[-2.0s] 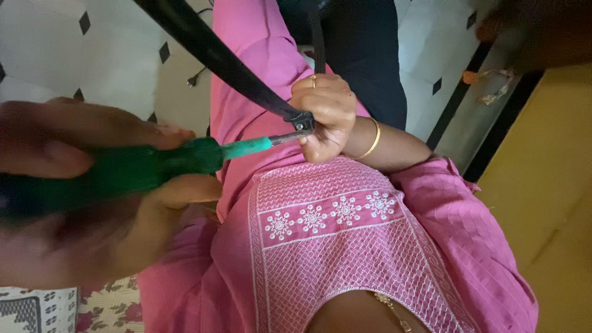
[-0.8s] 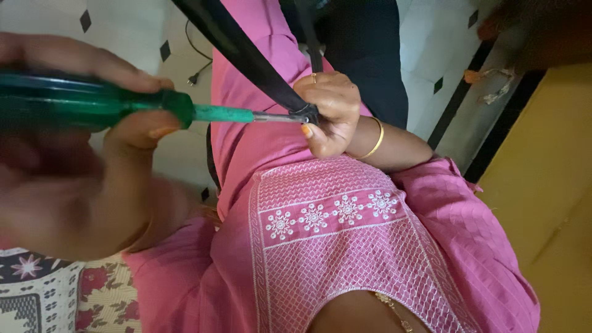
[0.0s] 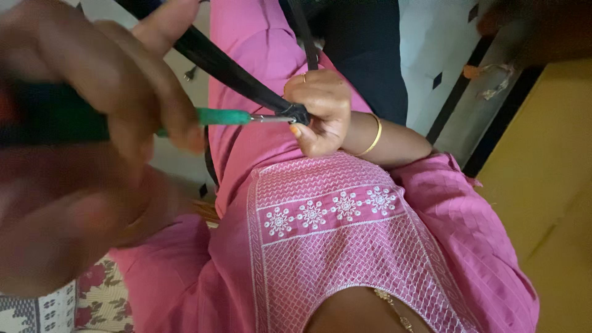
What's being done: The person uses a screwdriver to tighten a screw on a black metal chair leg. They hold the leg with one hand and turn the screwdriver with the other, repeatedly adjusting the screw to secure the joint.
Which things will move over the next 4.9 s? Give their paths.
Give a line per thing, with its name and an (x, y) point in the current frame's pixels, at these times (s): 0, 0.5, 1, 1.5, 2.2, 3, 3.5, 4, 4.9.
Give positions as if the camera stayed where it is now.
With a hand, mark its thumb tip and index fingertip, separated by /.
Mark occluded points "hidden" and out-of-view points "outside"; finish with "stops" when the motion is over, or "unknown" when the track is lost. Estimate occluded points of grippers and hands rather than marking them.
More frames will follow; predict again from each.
green-handled screwdriver: (92, 118) (141, 128) (141, 119) (144, 119) (139, 140) (94, 189) (133, 157) (122, 154) (132, 165)
curved black frame with screw joint: (222, 67) (209, 69) (215, 63) (217, 63) (216, 65) (216, 46) (221, 54) (225, 58) (243, 58)
left hand: (161, 129)/(144, 143) (141, 143)/(121, 141) (134, 172)/(113, 156) (151, 192)/(127, 158) (216, 200)/(189, 146) (101, 208)/(125, 160) (177, 164)/(183, 130) (200, 136)/(186, 131) (235, 171)/(220, 127)

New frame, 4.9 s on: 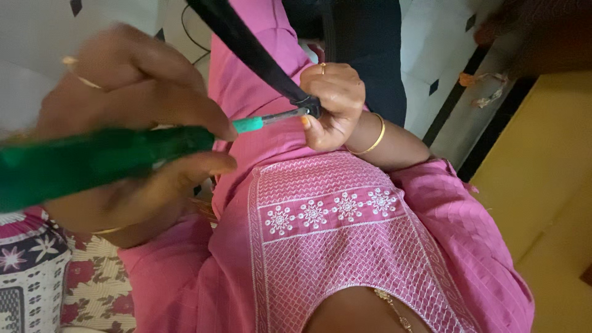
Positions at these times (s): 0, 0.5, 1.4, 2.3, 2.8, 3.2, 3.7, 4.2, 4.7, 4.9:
green-handled screwdriver: (148, 150) (151, 134) (142, 108) (138, 98) (148, 115) (145, 118) (135, 107) (127, 76) (133, 38) (127, 50)
curved black frame with screw joint: (252, 54) (251, 55) (249, 55) (239, 61) (232, 54) (230, 55) (212, 52) (249, 45) (231, 31) (225, 38)
left hand: (248, 161)/(236, 116) (236, 151)/(174, 102) (154, 125)/(148, 107) (172, 118)/(128, 76) (181, 131)/(120, 104) (220, 117)/(114, 48) (216, 118)/(118, 84) (208, 97)/(146, 55) (205, 73)/(137, 11) (213, 76)/(159, 33)

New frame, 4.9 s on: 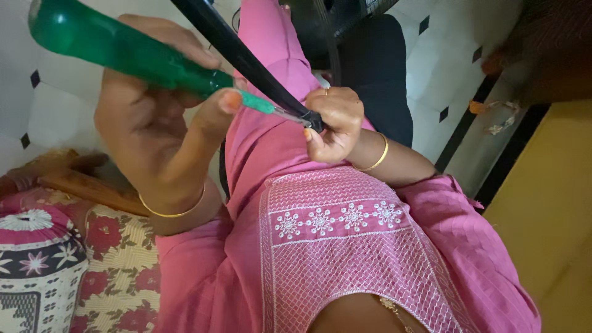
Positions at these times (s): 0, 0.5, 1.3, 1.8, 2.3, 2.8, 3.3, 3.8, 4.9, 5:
green-handled screwdriver: (171, 70) (169, 102) (175, 108) (175, 69) (163, 84) (170, 88) (173, 85) (169, 126) (171, 93) (169, 90)
curved black frame with screw joint: (245, 63) (258, 60) (259, 61) (249, 61) (254, 59) (242, 60) (229, 65) (229, 66) (231, 68) (235, 67)
left hand: (236, 92)/(197, 58) (237, 112)/(181, 86) (217, 118)/(191, 84) (215, 81)/(182, 43) (192, 92)/(184, 68) (200, 96)/(180, 77) (196, 95)/(162, 58) (191, 132)/(154, 107) (203, 100)/(166, 82) (207, 92)/(168, 72)
right hand: (303, 127)/(316, 124) (307, 126)/(320, 119) (310, 125)/(321, 122) (315, 130)/(313, 123) (306, 119)/(316, 114) (308, 122)/(319, 120) (308, 125)/(325, 123) (310, 126)/(330, 123) (307, 124)/(323, 125) (306, 124)/(322, 124)

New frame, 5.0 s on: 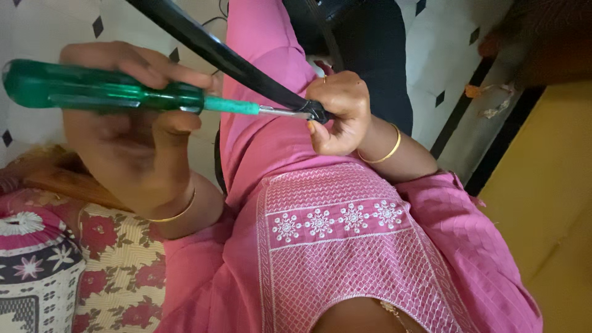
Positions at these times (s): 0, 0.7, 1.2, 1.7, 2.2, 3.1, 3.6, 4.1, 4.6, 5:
green-handled screwdriver: (153, 96) (161, 82) (147, 152) (174, 183) (176, 188) (164, 130) (161, 115) (168, 121) (166, 155) (159, 140)
curved black frame with screw joint: (227, 61) (244, 56) (244, 57) (315, 56) (290, 61) (256, 65) (257, 68) (249, 67) (248, 59) (251, 60)
left hand: (196, 97)/(150, 74) (185, 99)/(149, 70) (156, 164)/(107, 136) (209, 212)/(158, 167) (223, 200)/(182, 156) (220, 146)/(228, 130) (209, 149)/(237, 123) (148, 154)/(157, 83) (216, 160)/(182, 126) (176, 142)/(116, 106)
right hand: (305, 121)/(322, 120) (311, 116)/(332, 116) (314, 125)/(321, 108) (312, 119)/(320, 107) (301, 124)/(313, 102) (305, 134)/(312, 114) (303, 129)/(317, 110) (299, 124)/(314, 107) stops

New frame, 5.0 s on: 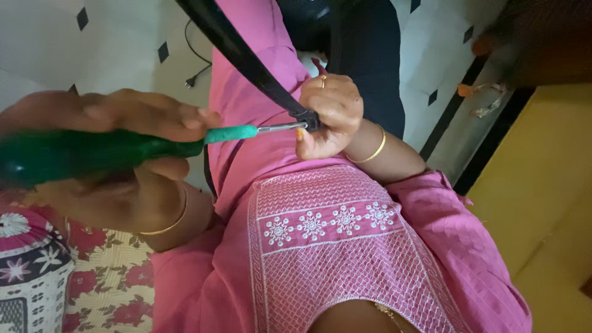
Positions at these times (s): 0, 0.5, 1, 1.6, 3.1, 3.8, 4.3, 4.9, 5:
green-handled screwdriver: (148, 146) (133, 140) (140, 124) (139, 165) (180, 110) (184, 88) (189, 95) (155, 57) (159, 45)
curved black frame with screw joint: (244, 61) (237, 63) (225, 67) (209, 67) (184, 82) (214, 69) (211, 64) (227, 31) (237, 22)
left hand: (166, 147)/(103, 112) (82, 201)/(110, 146) (101, 151)/(98, 100) (139, 195)/(115, 141) (262, 117)/(278, 96) (284, 113)/(284, 98) (279, 125)/(297, 91) (256, 96)/(279, 85) (247, 97)/(279, 86)
right hand: (295, 127)/(311, 112) (288, 126)/(305, 115) (284, 127)/(300, 113) (283, 128)/(298, 111) (288, 107)/(301, 99) (285, 117)/(294, 100) (286, 117)/(292, 101) (283, 134)/(281, 89) (286, 108)/(281, 87)

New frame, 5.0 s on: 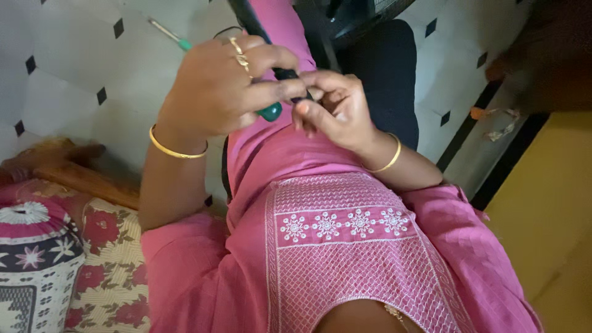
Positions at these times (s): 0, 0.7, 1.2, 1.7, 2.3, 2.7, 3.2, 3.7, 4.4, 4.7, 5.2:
green-handled screwdriver: (187, 46) (279, 116) (212, 76) (222, 83) (230, 91) (223, 91) (192, 95) (217, 88) (240, 100) (242, 109) (242, 116)
curved black frame with screw joint: (257, 30) (260, 39) (269, 57) (255, 53) (252, 62) (241, 65) (233, 77) (260, 79) (274, 58) (276, 67) (269, 49)
left hand: (262, 97)/(292, 88) (293, 99)/(319, 80) (257, 93)/(245, 24) (262, 63)/(246, 61) (256, 67)/(247, 70) (245, 68)/(234, 69) (221, 63)/(200, 51) (257, 60)/(240, 43) (297, 116)/(275, 44) (293, 109)/(279, 48) (295, 111)/(284, 54)
right hand: (298, 110)/(293, 91) (300, 117)/(292, 112) (291, 125)/(288, 123) (251, 120)/(270, 105) (251, 85)/(272, 80) (240, 89)/(257, 82) (253, 132)/(259, 106) (282, 145)/(266, 119) (312, 12)/(241, 93) (304, 25)/(241, 84) (310, 35)/(253, 95)

